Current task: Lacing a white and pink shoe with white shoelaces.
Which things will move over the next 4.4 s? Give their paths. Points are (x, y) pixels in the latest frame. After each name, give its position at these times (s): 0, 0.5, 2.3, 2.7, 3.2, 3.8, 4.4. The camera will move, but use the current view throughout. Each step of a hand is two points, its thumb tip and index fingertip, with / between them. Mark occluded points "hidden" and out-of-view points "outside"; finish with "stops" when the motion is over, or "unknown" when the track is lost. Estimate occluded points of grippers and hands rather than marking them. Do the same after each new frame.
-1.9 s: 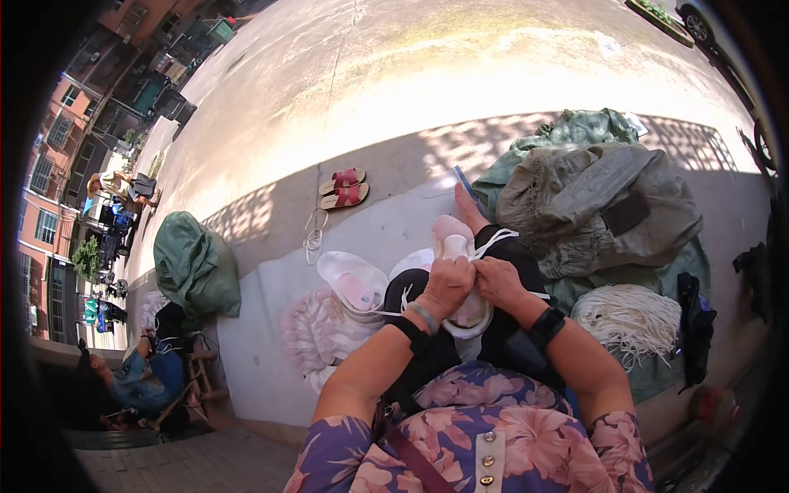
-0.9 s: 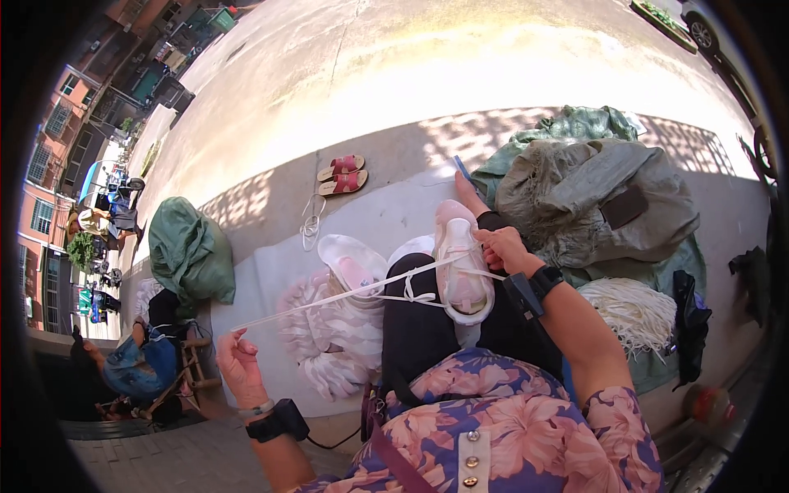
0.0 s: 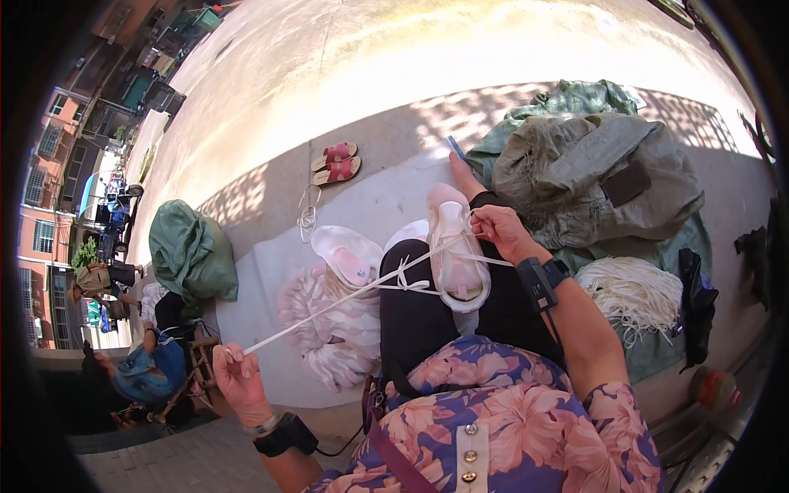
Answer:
white and pink shoe: (457, 248) (457, 248) (438, 247) stops
white shoelace: (425, 256) (425, 262) (419, 271) (428, 259) (443, 254) (460, 234) (462, 236)
left hand: (217, 354)/(227, 364) (210, 382)/(222, 391) (192, 364)/(206, 369) (295, 286)/(293, 276) (359, 262)/(358, 250) (417, 255)/(415, 239) (428, 251)/(428, 242)
right hand: (480, 212)/(480, 220) (469, 209)/(472, 228) (485, 260)/(481, 247) (697, 202)/(680, 176) unknown

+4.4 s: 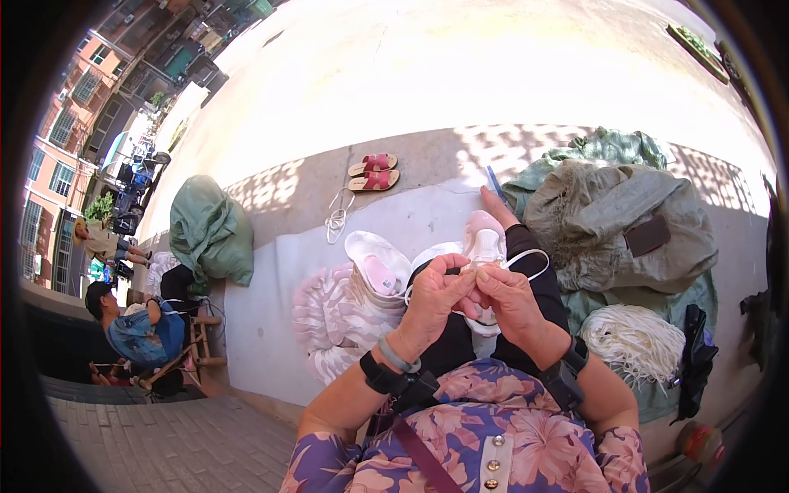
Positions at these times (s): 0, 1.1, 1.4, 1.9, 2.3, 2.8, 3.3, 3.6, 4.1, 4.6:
white and pink shoe: (485, 256) (485, 256) (485, 256) (485, 256) (474, 262) (475, 268) (477, 267) (471, 271) (462, 272) (494, 265)
white shoelace: (503, 264) (515, 310) (521, 323) (493, 290) (486, 289) (486, 296) (490, 292) (486, 294) (489, 300) (486, 301)
left hand: (471, 272)/(470, 264) (517, 324)/(508, 330) (513, 336)/(501, 340) (532, 356)/(514, 355) (519, 347)/(503, 350) (533, 377)/(505, 376) (531, 366)/(510, 362) (540, 374)/(520, 371) (547, 379)/(530, 376) (490, 383)/(483, 379)
right hand: (482, 274)/(467, 277) (623, 207)/(614, 216) (659, 210)/(654, 218) (504, 251)/(507, 252) (492, 249)/(495, 205) (490, 252)/(493, 212) (506, 267)/(504, 273) (497, 304)/(491, 276) (491, 316)/(485, 284) (485, 330)/(480, 320)

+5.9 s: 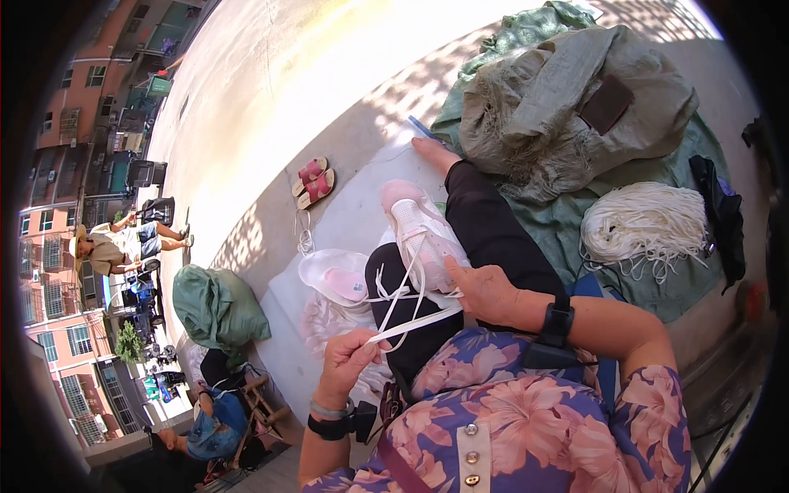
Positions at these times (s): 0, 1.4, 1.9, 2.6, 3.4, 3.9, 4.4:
white shoelace: (409, 296) (434, 275) (435, 270) (439, 267) (424, 232) (443, 227) (427, 230)
left hand: (373, 344)/(384, 345) (482, 385)/(482, 368) (427, 286)/(431, 271) (417, 289)/(408, 294) (364, 268)/(361, 259) (435, 236)/(432, 232) (409, 254)/(411, 247)
right hand: (462, 294)/(451, 261) (437, 235)/(432, 223) (441, 253)/(439, 247) (500, 256)/(490, 248) (500, 190)/(496, 177) (453, 228)/(449, 216) (459, 229)/(458, 225)

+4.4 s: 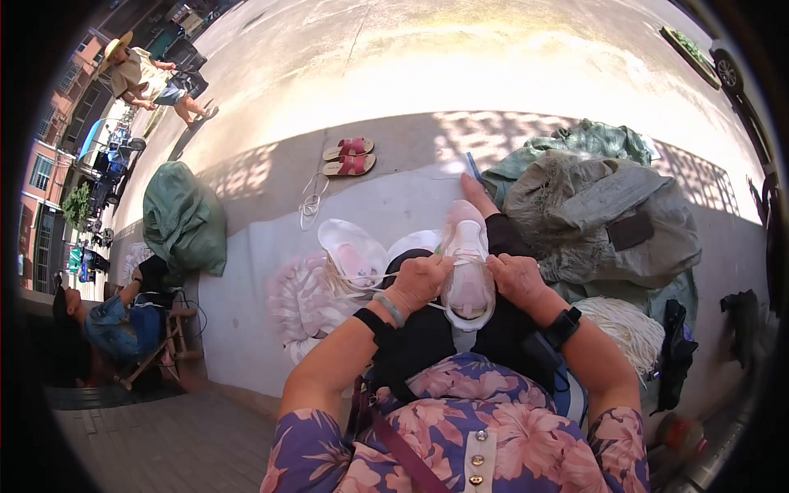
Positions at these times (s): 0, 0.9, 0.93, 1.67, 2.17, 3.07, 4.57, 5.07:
left hand: (442, 271)/(446, 266) (369, 286)/(372, 285) (360, 287)/(363, 286) (210, 274)/(210, 276) (401, 292)/(402, 302) (447, 263)/(445, 276) (442, 270)/(443, 273) (440, 263)/(442, 264)
right hand: (494, 270)/(495, 267) (566, 283)/(565, 282) (573, 285)/(572, 283) (667, 306)/(666, 303) (537, 299)/(533, 298) (504, 266)/(505, 264) (489, 261)/(489, 259) (488, 260)/(488, 258)

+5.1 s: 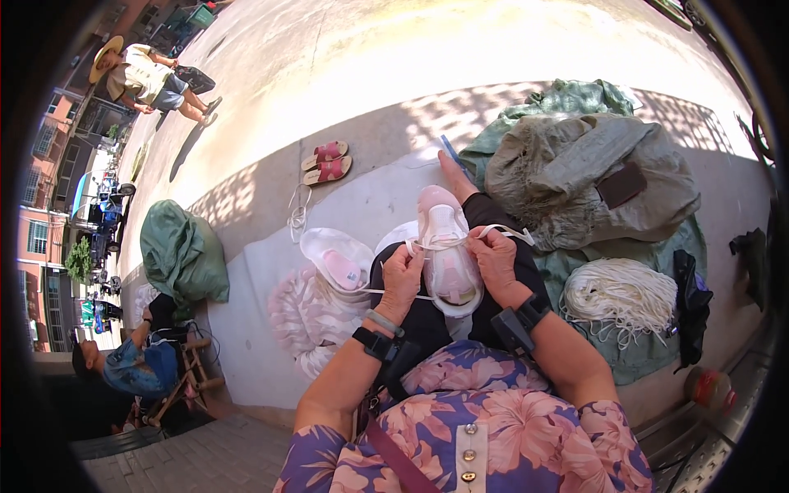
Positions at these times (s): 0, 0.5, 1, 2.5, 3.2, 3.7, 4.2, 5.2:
white shoelace: (449, 243) (444, 241) (449, 244) (432, 249) (459, 247) (464, 245) (457, 243) (470, 242)
left hand: (421, 251)/(424, 252) (416, 246)/(418, 252) (422, 245)/(419, 251) (425, 263)/(426, 245) (425, 262)/(415, 239) (424, 239)/(405, 231) (404, 225)/(409, 222) (451, 252)/(447, 245)
right hand: (469, 241)/(469, 238) (461, 242)/(463, 237) (474, 250)/(477, 242) (435, 253)/(437, 252) (547, 278)/(549, 280) (565, 278)/(566, 270) (481, 266)/(481, 256) (484, 274)/(489, 243)

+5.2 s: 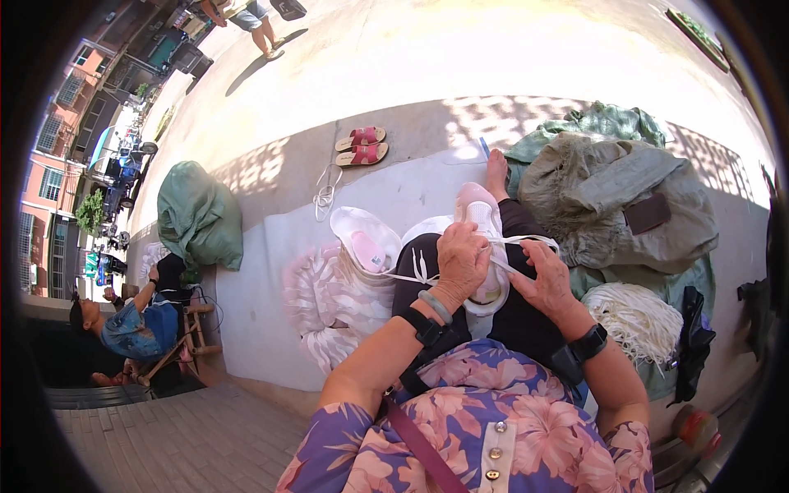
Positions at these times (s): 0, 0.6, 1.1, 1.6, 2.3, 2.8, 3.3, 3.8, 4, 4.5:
white shoelace: (505, 243) (508, 242) (507, 242) (457, 250) (477, 245) (472, 255) (482, 250) (479, 244) (476, 240) (512, 254)
left hand: (485, 251)/(482, 243) (487, 253)/(485, 242) (487, 246)/(484, 243) (295, 310)/(293, 310) (456, 258)/(452, 250) (432, 284)/(427, 287) (452, 302)/(448, 303) (493, 355)/(492, 352) (489, 357)/(487, 353) (411, 312)/(408, 314)
right hand: (515, 276)/(524, 247) (498, 265)/(503, 245) (499, 264)/(501, 250) (493, 270)/(515, 235) (495, 258)/(508, 226) (494, 260)/(508, 228) (518, 255)/(523, 250) (490, 256)/(490, 246) (485, 253)/(486, 244) (595, 264)/(594, 243)

